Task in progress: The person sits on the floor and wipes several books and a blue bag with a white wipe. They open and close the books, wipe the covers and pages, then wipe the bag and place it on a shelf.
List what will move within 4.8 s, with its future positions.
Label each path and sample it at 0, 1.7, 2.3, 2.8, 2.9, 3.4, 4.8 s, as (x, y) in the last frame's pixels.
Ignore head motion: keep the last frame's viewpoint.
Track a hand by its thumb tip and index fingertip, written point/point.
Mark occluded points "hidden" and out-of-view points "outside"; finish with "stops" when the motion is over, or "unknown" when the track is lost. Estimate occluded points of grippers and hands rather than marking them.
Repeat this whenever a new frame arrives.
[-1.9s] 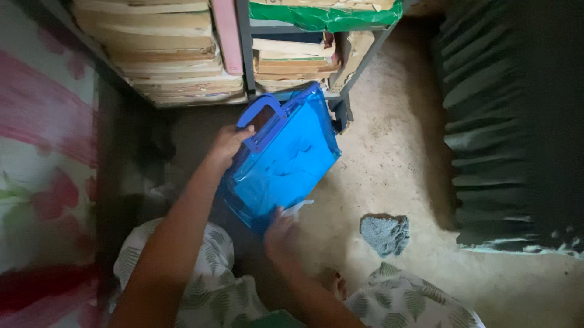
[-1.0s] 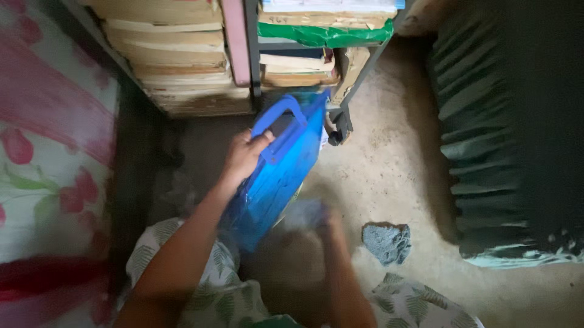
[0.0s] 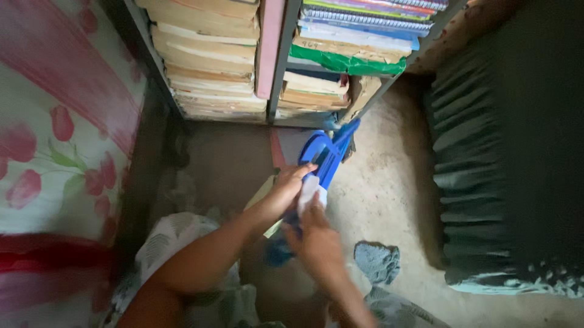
blue plastic document bag: (315, 182) (311, 190) (318, 190) (352, 199) (356, 193) (369, 159) (333, 192)
white wipe: (312, 193) (299, 172) (294, 216) (416, 182) (438, 173) hidden (332, 169)
left hand: (310, 163)/(314, 171) (286, 180)/(286, 177) (295, 184)/(295, 180) (321, 201)/(323, 194) (320, 197)/(322, 191) (345, 162)/(343, 154) (312, 202)/(315, 196)
right hand: (282, 227)/(308, 196) (292, 194)/(305, 175) (283, 209)/(305, 207) (403, 204)/(415, 179) (422, 189)/(426, 167) (346, 208)/(324, 185) (323, 188)/(352, 179)

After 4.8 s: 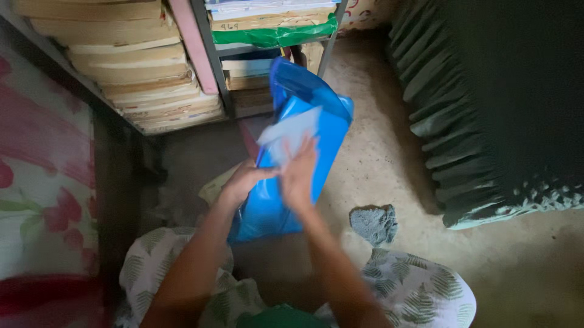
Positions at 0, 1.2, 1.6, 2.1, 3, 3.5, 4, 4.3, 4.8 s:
blue plastic document bag: (297, 155) (291, 166) (323, 159) (321, 155) (332, 151) (339, 153) (334, 153) (329, 152) (341, 157)
white wipe: (290, 132) hidden (373, 149) (363, 142) (365, 127) (310, 112) (287, 154) (369, 156) (319, 129)
left hand: (275, 171)/(281, 163) (313, 173)/(302, 171) (308, 162)/(289, 142) (292, 139)/(294, 134) (311, 134)/(304, 124) (311, 120)/(312, 109) (309, 122)/(304, 123) (310, 124)/(304, 122) (310, 134)/(309, 128)
right hand: (287, 154)/(313, 136) (334, 217)/(325, 183) (374, 160)/(368, 149) (369, 148)/(365, 140) (361, 130)/(365, 130) (289, 143)/(310, 116) (280, 172)/(295, 152) (343, 155)/(363, 150) (300, 148)/(324, 131)

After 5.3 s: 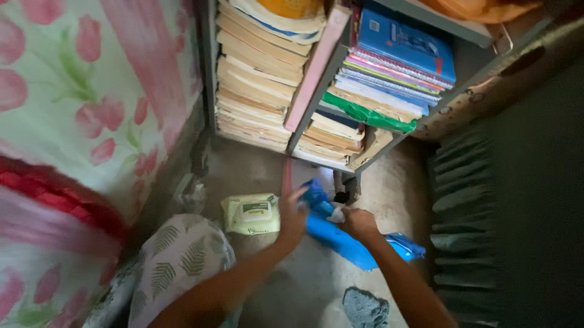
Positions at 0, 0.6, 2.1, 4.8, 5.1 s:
blue plastic document bag: (345, 232) (431, 181) outside outside outside
white wipe: (337, 215) (519, 160) outside outside outside
left hand: (305, 207)/(305, 195) (289, 189)/(305, 181) outside outside outside
right hand: (337, 223)/(345, 214) (479, 164)/(484, 143) outside outside outside

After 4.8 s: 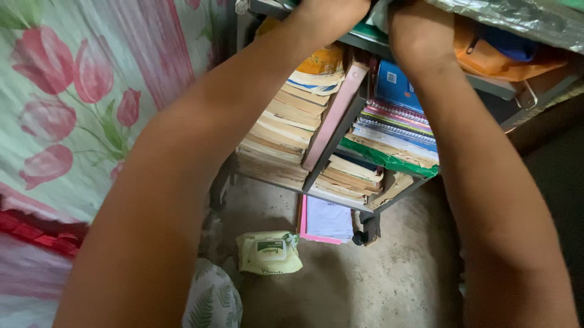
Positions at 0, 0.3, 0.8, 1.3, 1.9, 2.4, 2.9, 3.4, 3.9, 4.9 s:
blue plastic document bag: (376, 11) (368, 25) (371, 4) outside outside outside outside outside (532, 26) (532, 26)
white wipe: (380, 15) (386, 32) (372, 34) (313, 109) outside outside (540, 58) (543, 62) (481, 48) (460, 109)
left hand: (347, 10)/(352, 5) (344, 30)/(350, 21) (347, 45)/(338, 10) (310, 135)/(329, 117) (305, 153)/(303, 135) (308, 38)/(313, 21) outside outside (442, 51)/(489, 25) (411, 143)/(432, 116)
right hand: (404, 21)/(404, 22) (397, 49)/(396, 37) (386, 45)/(382, 23) (334, 110)/(320, 114) (305, 10)/outside (305, 36)/(311, 9) (548, 78)/(568, 44) (547, 76)/(557, 58) (482, 79)/(490, 37) (423, 139)/(448, 104)

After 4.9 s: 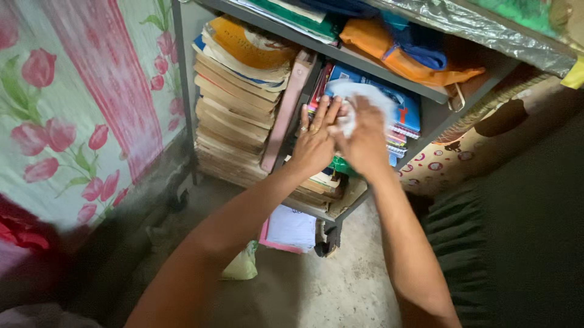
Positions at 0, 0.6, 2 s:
white wipe: (363, 103) (437, 84) (389, 94)
left hand: (336, 137)/(346, 111) (350, 129)/(357, 90) (248, 55)/(243, 52)
right hand: (335, 127)/(355, 98) (430, 96)/(438, 84) (380, 101)/(410, 82)

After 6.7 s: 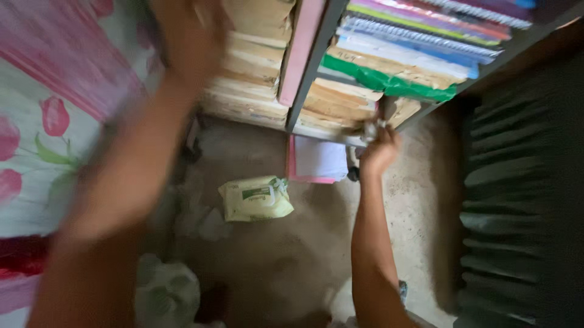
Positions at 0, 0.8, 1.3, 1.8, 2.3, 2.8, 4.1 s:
white wipe: (372, 131) (361, 99) (368, 108) (368, 96) (379, 101) (374, 111) (365, 114)
left hand: (211, 13)/outside (326, 95)/(333, 94) (346, 91)/(342, 96) (338, 98)/(344, 105) (341, 96)/(326, 96) (339, 94)/(327, 75) (333, 101)/(316, 80)
right hand: (379, 139)/(379, 127) (370, 89)/(370, 92) (369, 95)/(368, 96) (372, 91)/(375, 67) (383, 94)/(389, 75) (380, 103)/(402, 82) (369, 106)/(376, 96)

